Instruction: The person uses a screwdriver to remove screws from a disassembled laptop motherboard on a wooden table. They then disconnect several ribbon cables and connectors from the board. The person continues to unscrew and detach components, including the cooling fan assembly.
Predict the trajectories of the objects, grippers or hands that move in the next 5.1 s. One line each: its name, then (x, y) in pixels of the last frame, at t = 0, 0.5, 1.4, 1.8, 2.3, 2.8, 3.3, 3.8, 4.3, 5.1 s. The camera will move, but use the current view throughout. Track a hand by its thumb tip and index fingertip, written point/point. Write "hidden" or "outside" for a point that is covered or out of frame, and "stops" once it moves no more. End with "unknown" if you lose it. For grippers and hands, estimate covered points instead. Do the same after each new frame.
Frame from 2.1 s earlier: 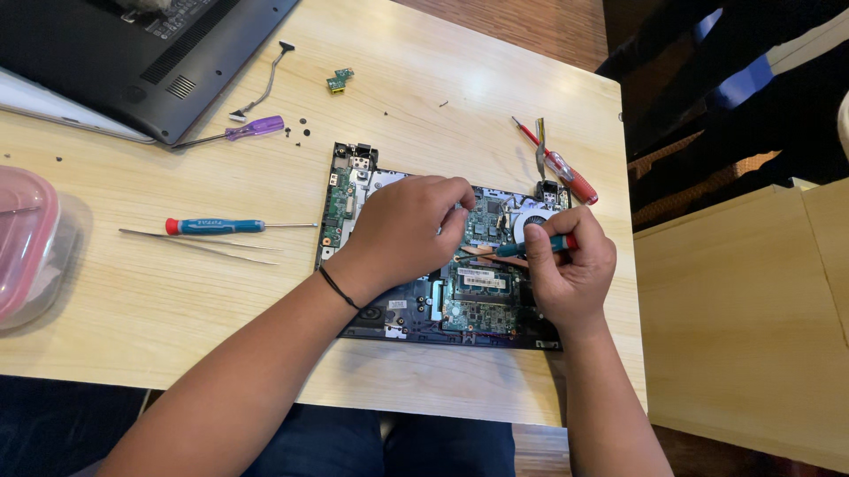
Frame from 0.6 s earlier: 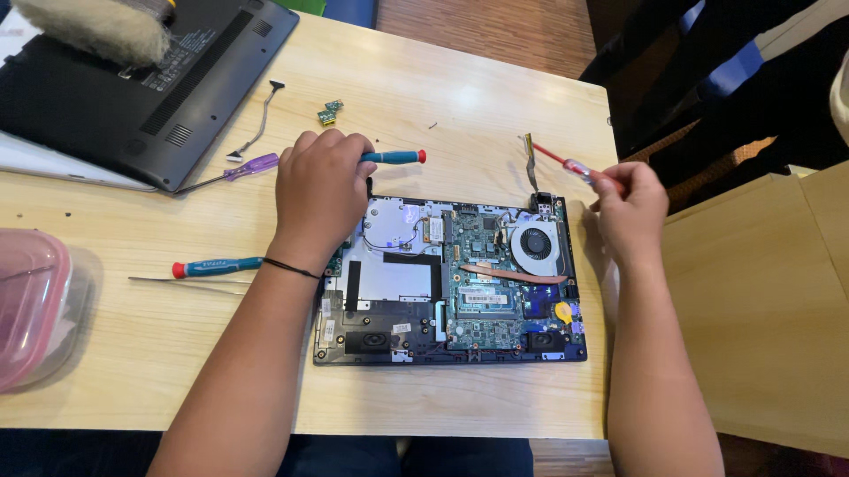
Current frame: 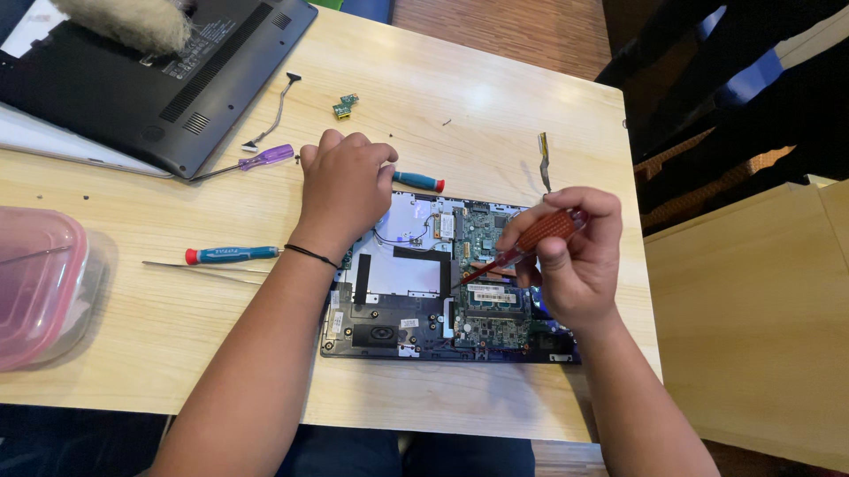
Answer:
red tester screwdriver: (523, 245) (533, 236) (518, 252) (514, 250) (509, 246) (503, 242) hidden hidden hidden (492, 243)
left hand: (387, 169)/(394, 161) (405, 177)/(415, 163) (494, 264)/(510, 253) (503, 265)/(511, 262) (500, 269)/(506, 246) (498, 260)/(495, 253) (496, 252)/(490, 237) (497, 245)/(500, 247) (495, 270)/(483, 246) (482, 253)/(479, 249)
right hand: (555, 242)/(556, 201) (558, 229)/(565, 195) (501, 248)/(551, 257) (513, 253)/(518, 253) (497, 241)/(481, 237) (532, 231)/(488, 240) (477, 237)/(492, 224) (518, 233)/(489, 221) (500, 241)/(470, 216) (495, 221)/(511, 220)

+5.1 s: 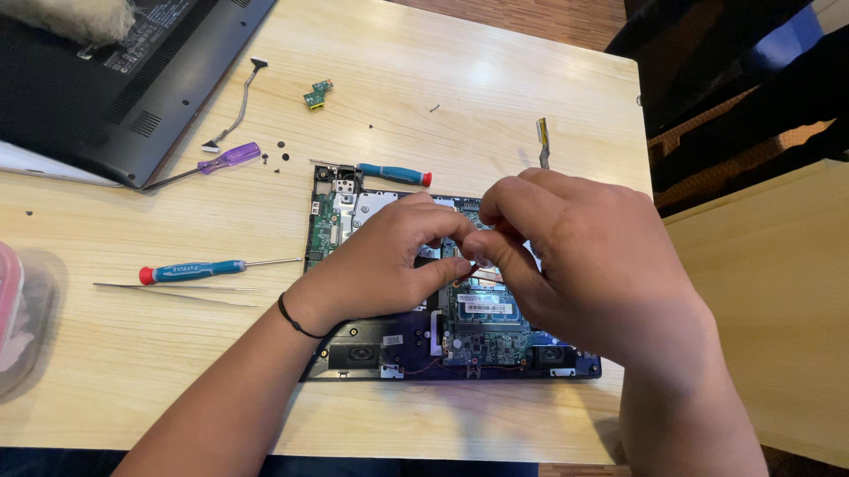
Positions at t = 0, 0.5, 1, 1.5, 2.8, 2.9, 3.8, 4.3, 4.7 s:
red tester screwdriver: (478, 261) (481, 259) (506, 225) (520, 240) (516, 235) (518, 232) (519, 232) (517, 201) (504, 184)
tiny dark screw: hidden hidden hidden hidden hidden hidden hidden (437, 228) (420, 197)
left hand: (470, 267)/(467, 263) (468, 264)/(486, 245) (486, 283)/(490, 265) (464, 256)/(463, 262) (451, 279)/(441, 285) (452, 278)/(443, 284) (441, 291)/(438, 284) (438, 235)/(434, 237) (421, 206)/(413, 211)
right hand: (479, 237)/(499, 234) (486, 229)/(501, 234) (491, 193)/(513, 215) (535, 236)/(535, 248) (526, 237)/(527, 243) (527, 236)/(528, 242) (522, 238)/(516, 235) (533, 201)/(522, 205) (520, 185)/(514, 191)

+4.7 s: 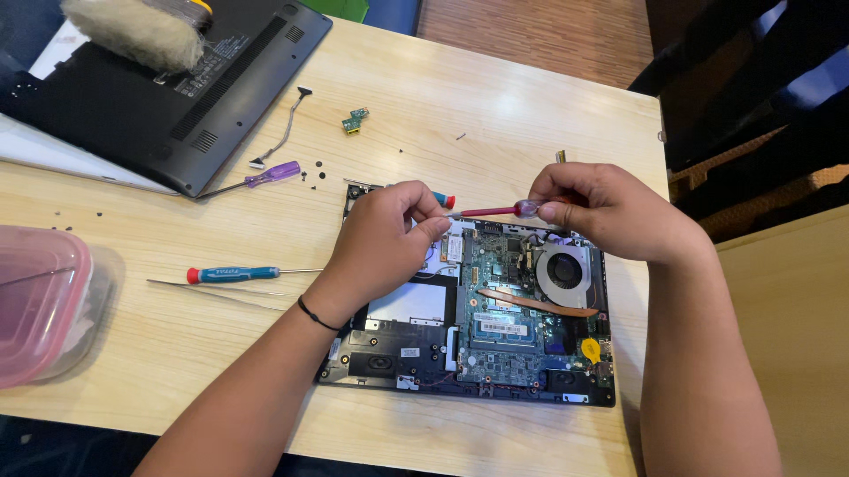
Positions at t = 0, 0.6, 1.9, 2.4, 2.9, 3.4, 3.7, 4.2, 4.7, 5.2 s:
red tester screwdriver: (525, 208) (575, 241) (553, 254) (550, 264) hidden hidden hidden hidden hidden hidden
tiny dark screw: (446, 216) (313, 189) (309, 196) stops
left hand: (445, 225)/(438, 229) (306, 193)/(302, 201) (441, 227)/(442, 233) (476, 257)/(483, 246) (507, 266)/(522, 274) (487, 275)/(519, 272) (502, 276)/(499, 273) (525, 276)/(509, 291) (519, 278)/(501, 263) (522, 283)/(512, 259)
right hand: (541, 210)/(534, 215) (562, 252)/(579, 246) (542, 256)/(559, 263) (531, 265)/(558, 275) (503, 234)/(549, 261) (500, 236)/(551, 261) (499, 242)/(565, 243) (586, 277)/(521, 269) (511, 284)/(509, 246) (523, 256)/(518, 232)

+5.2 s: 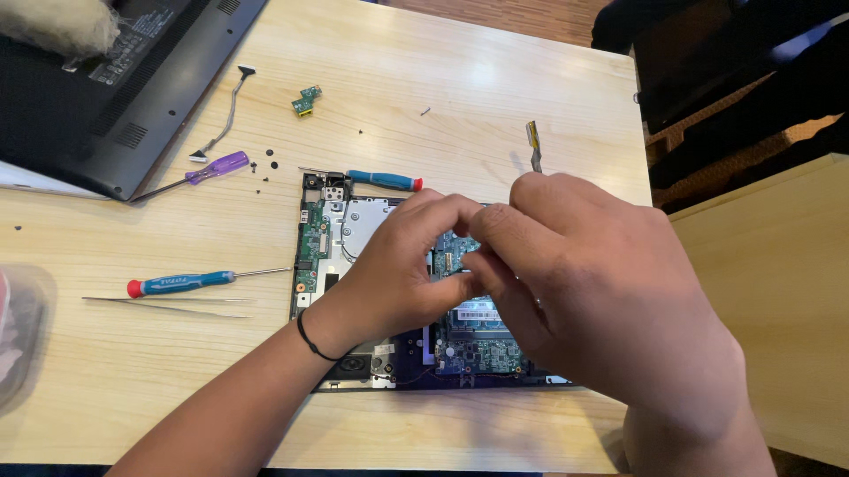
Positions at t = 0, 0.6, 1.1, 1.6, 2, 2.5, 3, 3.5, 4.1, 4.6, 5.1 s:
red tester screwdriver: hidden hidden hidden hidden (484, 257) (492, 277) (484, 271) hidden hidden hidden hidden
left hand: (490, 274)/(478, 249) (487, 269)/(492, 255) (489, 269)/(488, 259) (481, 259)/(488, 262) (487, 265)/(489, 260) (503, 284)/(492, 282) (492, 281)/(487, 279) (496, 291)/(508, 284) (505, 297)/(495, 276) (500, 289)/(505, 287) (482, 297)/(475, 283)
right hand: (484, 249)/(477, 223) (477, 264)/(486, 228) (487, 242)/(502, 257) (544, 244)/(485, 244) (520, 255)/(503, 254) (545, 269)/(509, 274) (526, 261)/(511, 273) (481, 284)/(554, 295) (586, 293)/(512, 287) (492, 279)/(539, 285) (545, 297)/(500, 286)

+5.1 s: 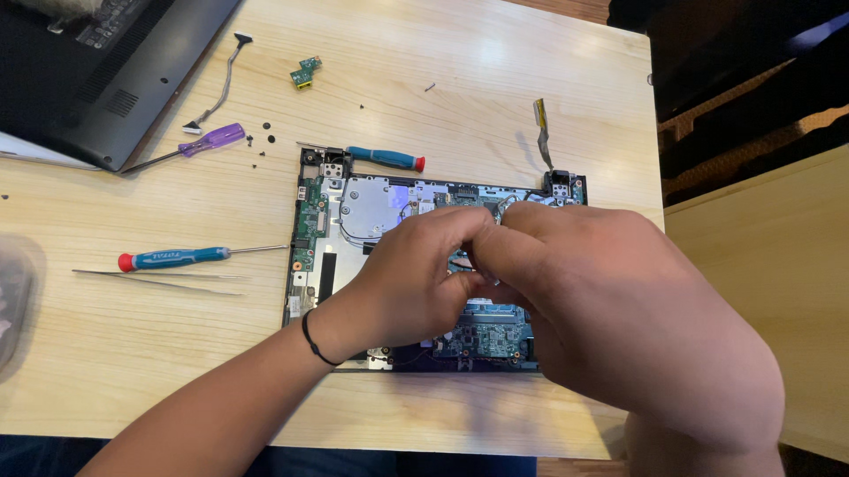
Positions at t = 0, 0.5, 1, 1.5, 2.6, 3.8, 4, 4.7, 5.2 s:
left hand: (483, 279)/(476, 264) (488, 273)/(490, 263) (460, 294)/(469, 275) (501, 278)/(491, 273) (496, 285)/(507, 262) (501, 282)/(501, 258) (504, 282)/(511, 255) (493, 284)/(509, 237) (503, 281)/(493, 251)
right hand: (549, 280)/(502, 268) (466, 279)/(494, 255) (512, 272)/(506, 282) (582, 291)/(485, 302) (534, 251)/(480, 254) (565, 245)/(491, 238) (518, 234)/(507, 232) (537, 237)/(496, 224) (535, 241)/(479, 249)

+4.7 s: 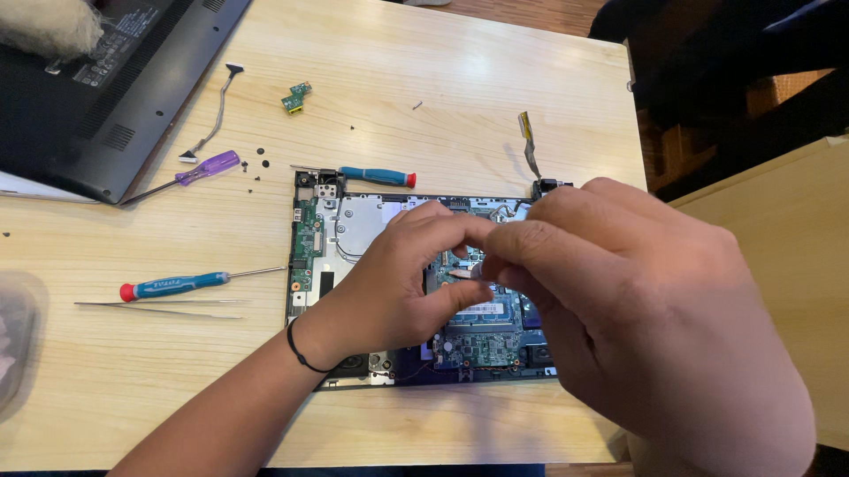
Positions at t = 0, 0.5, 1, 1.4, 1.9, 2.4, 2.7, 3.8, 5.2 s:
left hand: (488, 295)/(500, 249) (498, 291)/(486, 263) (503, 289)/(482, 262) (496, 280)/(511, 254) (517, 287)/(530, 265) (515, 286)/(527, 263) (517, 287)/(530, 263) (543, 281)/(560, 285) (536, 288)/(519, 274)
right hand: (524, 249)/(485, 239) (523, 253)/(470, 264) (500, 268)/(464, 237) (525, 270)/(479, 244) (519, 272)/(562, 291) (522, 266)/(563, 288) (526, 268)/(564, 290) (542, 253)/(584, 274) (581, 308)/(521, 279)

